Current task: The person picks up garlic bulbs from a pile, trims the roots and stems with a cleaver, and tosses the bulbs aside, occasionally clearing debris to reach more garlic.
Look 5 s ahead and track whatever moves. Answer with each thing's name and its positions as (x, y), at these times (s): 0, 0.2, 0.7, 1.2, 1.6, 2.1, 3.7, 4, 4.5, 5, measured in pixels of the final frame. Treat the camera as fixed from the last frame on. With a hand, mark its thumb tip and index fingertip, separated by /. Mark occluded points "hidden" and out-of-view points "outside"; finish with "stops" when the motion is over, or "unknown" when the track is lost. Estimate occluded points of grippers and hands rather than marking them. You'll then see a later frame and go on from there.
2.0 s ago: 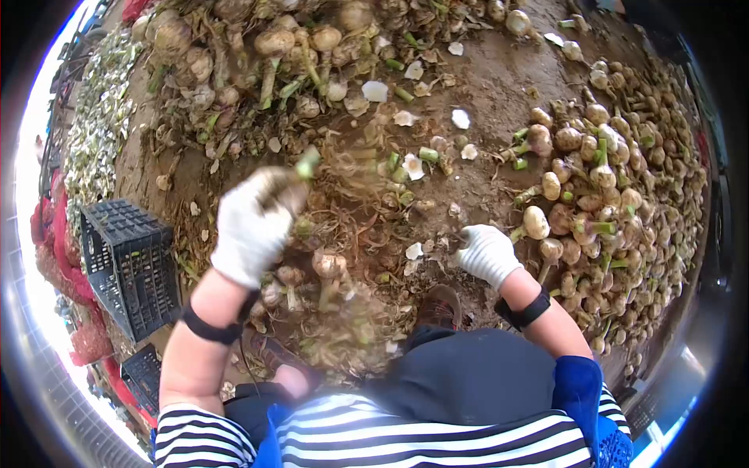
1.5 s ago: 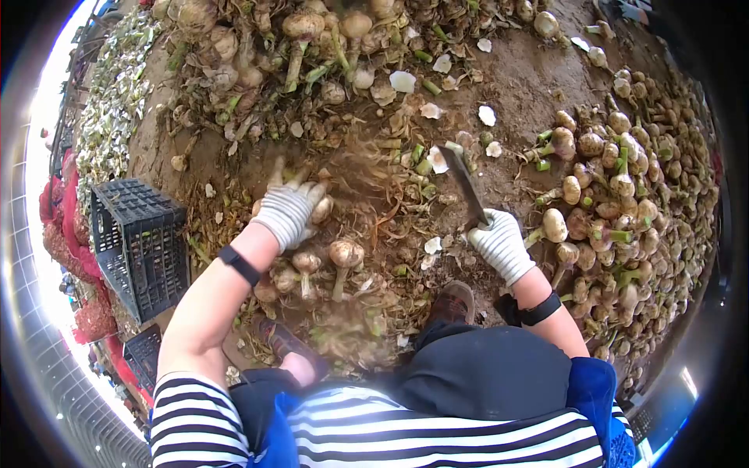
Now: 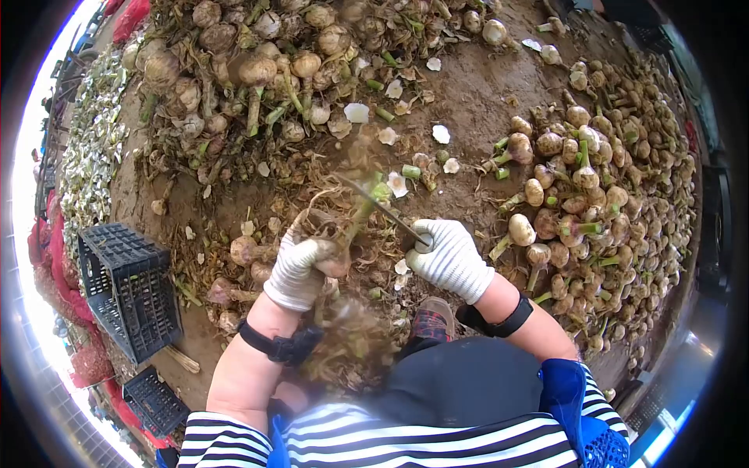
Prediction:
steel cleaver: (380, 208) (397, 240) (441, 196) (360, 228) (329, 258) (412, 189) (337, 270) (380, 213) (399, 188) (390, 193)
garlic bulb with stringy husk: (332, 260) (307, 265) hidden hidden hidden hidden hidden hidden hidden hidden
large pale garlic bulb: (243, 250) (243, 250) (243, 250) (297, 211) (329, 227) (287, 196) hidden hidden hidden hidden
pinkish garlic bulb: (319, 282) (319, 282) (319, 282) (319, 282) (319, 282) (319, 282) (337, 234) (357, 273) (315, 229) (588, 205)
left hand: (330, 245)/(334, 215) (310, 249)/(306, 222) (232, 238)/(209, 241) (279, 192)/(297, 186) (365, 252)/(358, 228) (311, 219)/(286, 177) (310, 215)/(331, 211) (386, 300)/(369, 249) (291, 211)/(309, 200) (403, 241)/(383, 156)
right hand: (412, 253)/(413, 248) (432, 270)/(431, 257) (445, 240)/(443, 236) (409, 241)/(411, 237) (385, 261)/(393, 253) (429, 236)/(421, 233) (401, 271)/(404, 256) (422, 237)/(428, 231) (408, 247)/(402, 243) (403, 256)/(399, 253)

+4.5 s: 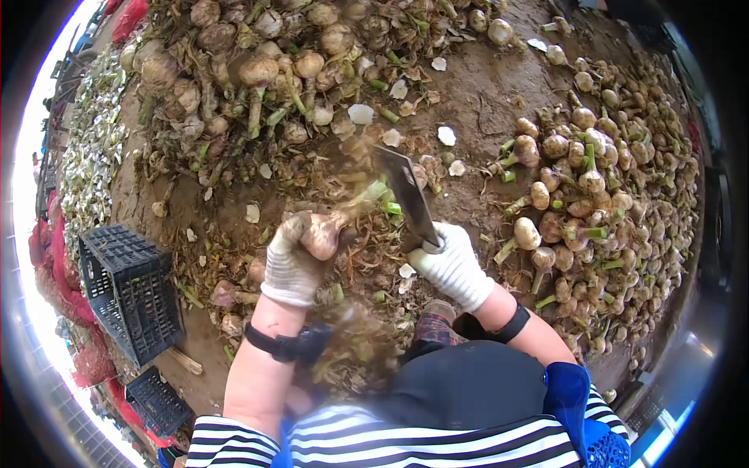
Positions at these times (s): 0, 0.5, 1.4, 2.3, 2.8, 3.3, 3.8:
steel cleaver: (405, 193) (395, 197) (337, 266) (384, 220) (412, 178) (329, 248) (377, 219)
pinkish garlic bulb: (320, 235) (599, 222) hidden hidden hidden hidden hidden
pinkish garlic bulb: (256, 270) (256, 270) (329, 232) (301, 255) hidden hidden hidden
purplish garlic bulb: (224, 294) (224, 294) (224, 294) (224, 294) (224, 294) (276, 230) (335, 289)
left hand: (295, 218)/(314, 206) (411, 252)/(391, 163) (296, 214)/(335, 214) (286, 225)/(285, 208) (175, 261)/(185, 278) (278, 235)/(282, 215) (369, 290)/(350, 257)
right hand: (414, 253)/(408, 249) (408, 260)/(404, 257) (395, 266)/(401, 255) (407, 263)/(414, 259) (416, 236)/(413, 230) (376, 247)/(381, 240) (422, 236)/(425, 234)

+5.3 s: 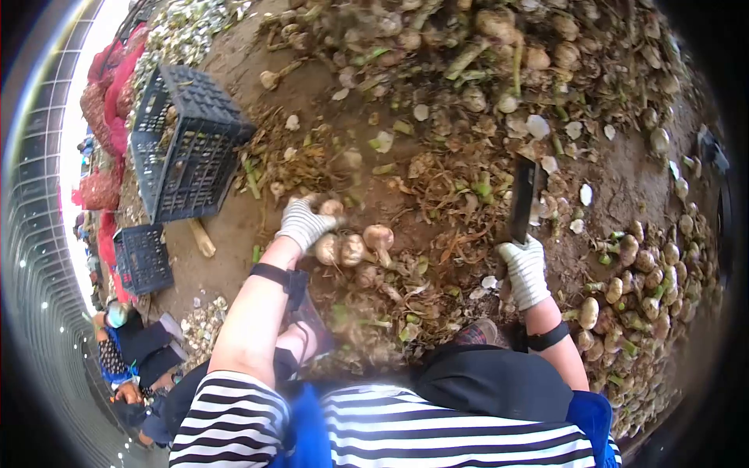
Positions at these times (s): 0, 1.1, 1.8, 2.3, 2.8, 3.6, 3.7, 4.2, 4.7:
steel cleaver: (523, 199) (522, 235) (492, 253) (547, 236) (476, 252) (450, 273) (447, 279) (540, 238) (528, 227)
pale garlic bulb: (329, 211) (497, 290) (492, 220) hidden hidden hidden hidden hidden hidden
small garlic bulb: (378, 238) (378, 238) hidden hidden (447, 215) (488, 253) (489, 257) (495, 224) (567, 271)
left hand: (344, 218)/(317, 195) (524, 298)/(528, 245) (518, 204)/(520, 217) (403, 212)/(364, 218) (452, 246)/(436, 189) (481, 276)/(484, 239) (479, 280)/(484, 249) (497, 252)/(491, 209) (562, 318)/(583, 284)
right hand: (499, 248)/(502, 243) (533, 274)/(540, 271) (488, 292)/(487, 288) (519, 275)/(521, 273) (510, 285)/(517, 278) (498, 305)/(508, 292) (498, 305)/(507, 292) (535, 284)/(531, 279) (479, 300)/(483, 294)

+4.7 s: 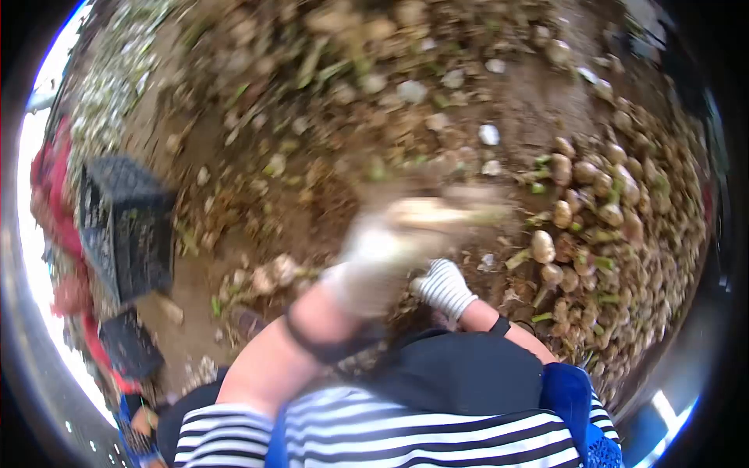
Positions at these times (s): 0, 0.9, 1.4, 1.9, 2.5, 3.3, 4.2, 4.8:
steel cleaver: (427, 189) (404, 182) (385, 233) (407, 207) (420, 216) hidden (349, 183) (348, 246)
pale garlic bulb: (284, 269) (301, 223) (338, 199) (393, 269) (336, 224) (397, 193) hidden hidden
pale garlic bulb: (263, 280) (263, 280) (263, 280) (263, 280) (263, 280) (263, 280) (287, 204) (339, 208)
left hand: (447, 265)/(465, 220) (320, 252)/(288, 213) (348, 223)/(347, 186) (383, 233)/(402, 237) (388, 234)/(373, 189) (435, 223)/(433, 179) (254, 201)/(277, 193) (356, 227)/(352, 196)
right hand: (411, 276)/(417, 269) (413, 229)/(415, 226) (430, 249)/(437, 240) (451, 235)/(452, 230) (439, 241)/(450, 234) (409, 279)/(408, 278) (367, 236)/(367, 225) (408, 247)/(415, 240)

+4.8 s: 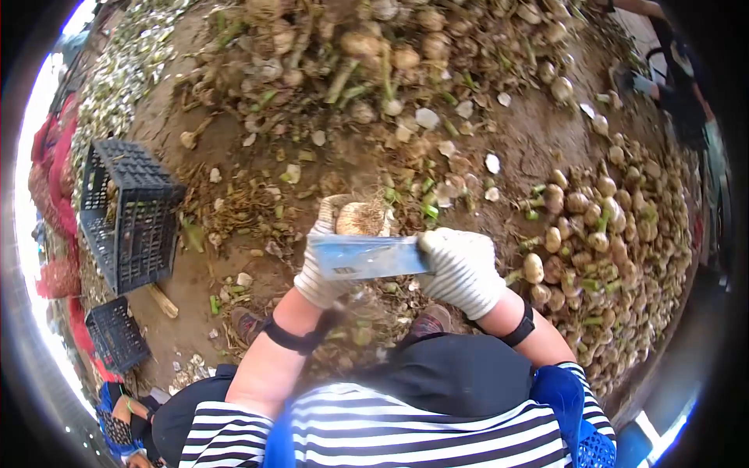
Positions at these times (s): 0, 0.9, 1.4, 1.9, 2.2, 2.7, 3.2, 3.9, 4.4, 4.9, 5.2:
steel cleaver: (367, 256) (411, 224) (466, 181) (431, 187) (440, 241) (419, 262) (472, 217) (445, 204) (448, 202) (446, 218) (461, 217)
pale garlic bulb: (360, 221) (375, 226) (334, 191) (373, 222) (345, 213) (355, 217) hidden hidden hidden hidden hidden
dirty brown garlic bulb: hidden hidden hidden hidden hidden hidden (308, 294) (308, 294) (342, 236) (348, 233) (137, 172)
left hand: (376, 239)/(374, 212) (349, 190)/(372, 211) (314, 179)/(346, 166) (369, 212)/(366, 194) (348, 210)/(358, 186) (362, 212)/(350, 184) (213, 221)/(200, 229) (243, 249)/(253, 269) (349, 237)/(330, 218) (360, 242)/(341, 199) (137, 173)/(143, 164)
right hand: (421, 260)/(428, 254) (425, 247)/(437, 240) (447, 226)/(448, 211) (437, 247)/(431, 244) (436, 284)/(432, 284) (426, 297)/(423, 293) (459, 263)/(459, 260) (439, 248)/(437, 244) (447, 247)/(443, 242) (450, 261)/(450, 256) (459, 255)/(458, 253)

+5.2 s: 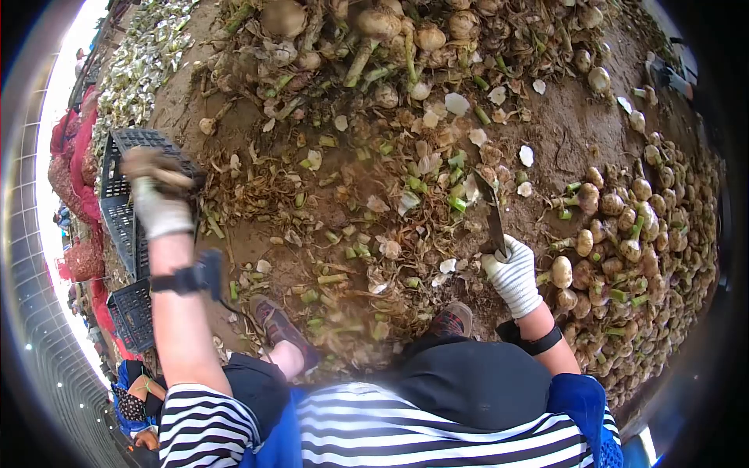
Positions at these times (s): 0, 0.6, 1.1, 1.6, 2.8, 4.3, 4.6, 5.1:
steel cleaver: (490, 213) (549, 206) (552, 186) (549, 174) (555, 167) stops
heap of garlic husks and stem scraps: (392, 222) (413, 207) (384, 284) (394, 300) stops
tan garlic bulb with thick stalk: (378, 23) (378, 23) (378, 23) (378, 23) hidden (390, 67) (383, 102) (372, 134)
left hand: (146, 167)/(153, 157) (399, 188)/(378, 154) (383, 296)/(407, 260) (277, 232)/(274, 226) (426, 61)/(428, 10) (375, 140)/(387, 112) (376, 97)/(369, 65) (356, 158)/(353, 129)
right hand: (486, 255)/(485, 252) (529, 246)/(528, 244) (528, 227)/(525, 223) (524, 218)/(521, 215) (526, 209)/(527, 205) (532, 200)/(533, 197) stops

